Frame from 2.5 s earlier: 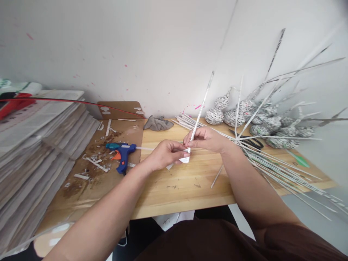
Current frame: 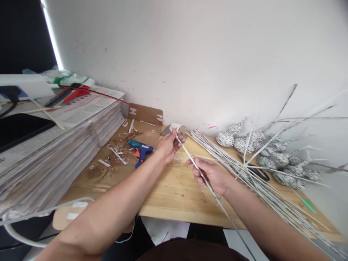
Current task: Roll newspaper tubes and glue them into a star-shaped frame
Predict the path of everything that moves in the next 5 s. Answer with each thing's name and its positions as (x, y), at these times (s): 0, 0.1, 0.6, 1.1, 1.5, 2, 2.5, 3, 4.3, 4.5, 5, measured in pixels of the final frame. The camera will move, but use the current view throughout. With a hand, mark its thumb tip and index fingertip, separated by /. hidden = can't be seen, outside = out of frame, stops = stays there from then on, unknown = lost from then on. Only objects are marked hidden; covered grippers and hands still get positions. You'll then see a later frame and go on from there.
rolled newspaper tube: (206, 180) (207, 174) (209, 183) (206, 189) (206, 192) (202, 187) (203, 182) (205, 183) (203, 182) (207, 185) (203, 184)
right hand: (194, 159)/(190, 164) (192, 161)/(191, 164) (195, 162)/(191, 170) (196, 167)/(190, 177) (196, 171)/(193, 182) (194, 169)/(192, 180) (192, 166)/(190, 173) (194, 165)/(192, 173) (193, 162)/(189, 170) (194, 161)/(191, 174) (195, 166)/(190, 176)

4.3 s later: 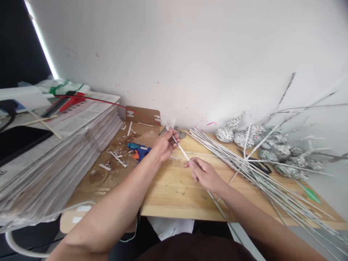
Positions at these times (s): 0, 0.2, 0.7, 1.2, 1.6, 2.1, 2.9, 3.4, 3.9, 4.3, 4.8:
left hand: (174, 127)/(175, 132) (173, 126)/(174, 132) (173, 126)/(173, 132) (167, 126)/(170, 131) (166, 127)/(169, 132) (167, 128)/(169, 133) (169, 127)/(171, 133) (173, 126)/(174, 134) (171, 127)/(173, 134) stops
right hand: (191, 160)/(188, 169) (191, 159)/(189, 172) (193, 165)/(189, 174) (194, 167)/(191, 176) (200, 178)/(198, 185) (197, 176)/(197, 182) (194, 164)/(185, 174) (187, 165)/(184, 173) (191, 166)/(184, 178) (194, 169)/(190, 181) (195, 176)/(191, 182)

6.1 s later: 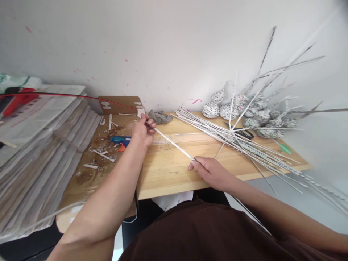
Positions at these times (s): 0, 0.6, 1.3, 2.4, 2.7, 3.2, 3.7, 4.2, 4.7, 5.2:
left hand: (143, 113)/(147, 118) (144, 114)/(148, 118) (145, 114)/(149, 119) (144, 112)/(147, 117) (146, 112)/(149, 117) (147, 113)/(150, 118) (147, 113)/(150, 118) (148, 110)/(151, 117) (150, 111)/(152, 117) (152, 111)/(153, 118)
right hand: (192, 162)/(192, 171) (191, 161)/(194, 167) (185, 153)/(185, 159) (191, 151)/(184, 162) (184, 152)/(183, 161) (182, 150)/(180, 159) (177, 150)/(179, 158) (176, 146)/(178, 155) (176, 144)/(180, 153) (174, 145)/(175, 155)

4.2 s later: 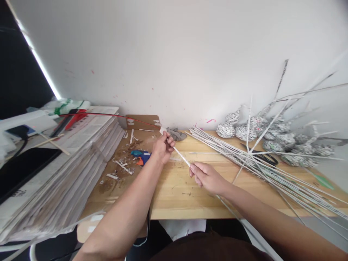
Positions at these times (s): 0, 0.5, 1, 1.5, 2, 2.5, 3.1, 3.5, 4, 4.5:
rolled newspaper tube: (200, 177) (204, 181) (203, 184) (199, 181) (200, 181) (206, 181) (210, 196) (208, 214) (207, 228) (212, 238)
left hand: (167, 129)/(169, 136) (168, 130)/(169, 136) (170, 130)/(171, 137) (169, 130)/(170, 136) (169, 130)/(170, 136) (175, 128)/(174, 134) (170, 153)/(175, 162) (162, 168)/(167, 176) (162, 177)/(168, 186) (165, 183)/(171, 192)
right hand: (191, 166)/(193, 175) (192, 163)/(195, 174) (189, 164)/(190, 175) (185, 163)/(187, 172) (183, 164)/(188, 169) (189, 159)/(191, 170) (192, 184)/(196, 191) (182, 195)/(184, 203) (178, 193)/(180, 206) (175, 199)/(179, 211)

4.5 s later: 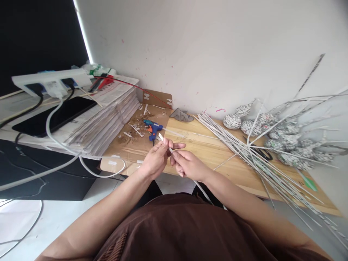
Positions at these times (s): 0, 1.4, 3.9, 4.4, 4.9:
rolled newspaper tube: (194, 179) (186, 163) (180, 160) (176, 152) (176, 155)
left hand: (169, 139)/(172, 147) (155, 134)/(160, 141) (129, 131)/(137, 135) (120, 133)/(130, 135) (120, 133)/(130, 136)
right hand: (174, 152)/(174, 162) (175, 160)/(176, 167) unknown

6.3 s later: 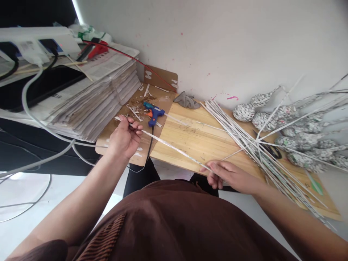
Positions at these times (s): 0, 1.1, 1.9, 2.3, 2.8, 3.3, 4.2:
left hand: (120, 115)/(131, 121) (124, 122)/(134, 128) (120, 116)/(130, 123) (117, 118)/(127, 124) (119, 114)/(128, 123) (124, 119)/(134, 128) (121, 121)/(131, 126)
right hand: (210, 164)/(203, 172) (185, 155)/(185, 152) (204, 161)/(205, 177) (209, 163)/(206, 164) (207, 162)/(202, 174) (190, 153)/(189, 156) (194, 157)/(194, 161)

